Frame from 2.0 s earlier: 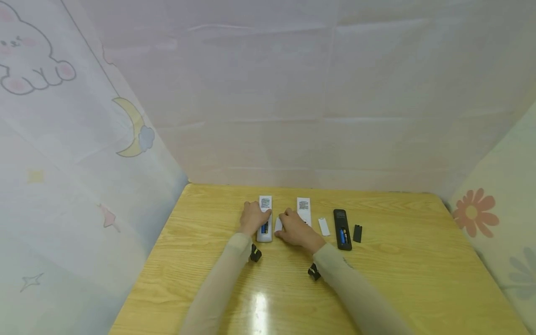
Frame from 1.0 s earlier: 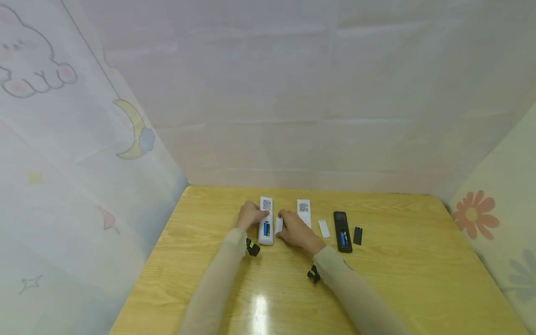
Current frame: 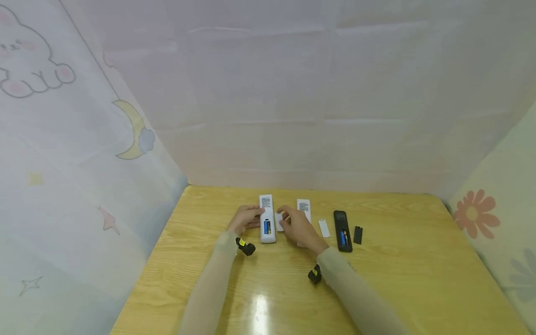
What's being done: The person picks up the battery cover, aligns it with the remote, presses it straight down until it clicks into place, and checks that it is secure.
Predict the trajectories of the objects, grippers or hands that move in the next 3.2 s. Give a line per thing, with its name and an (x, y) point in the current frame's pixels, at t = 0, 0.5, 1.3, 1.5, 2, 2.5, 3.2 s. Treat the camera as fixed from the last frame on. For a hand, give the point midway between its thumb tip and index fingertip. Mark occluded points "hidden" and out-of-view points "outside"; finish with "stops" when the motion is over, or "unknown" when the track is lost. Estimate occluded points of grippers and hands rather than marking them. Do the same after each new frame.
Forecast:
white battery cover: (280, 221) (279, 217) (280, 211) (280, 210) (280, 210) (279, 211) (275, 213)
right hand: (284, 218) (285, 211) (285, 205) (285, 204) (285, 203) (284, 205) (281, 207)

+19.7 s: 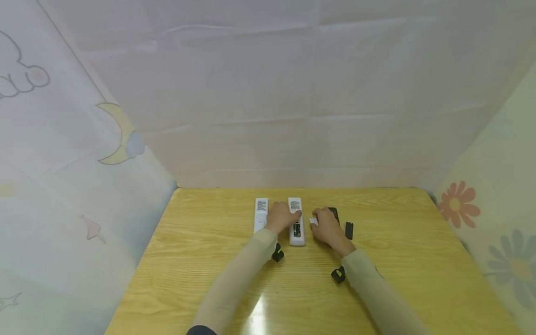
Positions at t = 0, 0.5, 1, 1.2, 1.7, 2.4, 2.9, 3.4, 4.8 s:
left hand: (301, 217) (302, 214) (303, 213) (304, 214) (302, 215) (297, 209) stops
right hand: (317, 220) (318, 221) (318, 221) (318, 221) (318, 221) (319, 220) (320, 219) (319, 215) (318, 207)

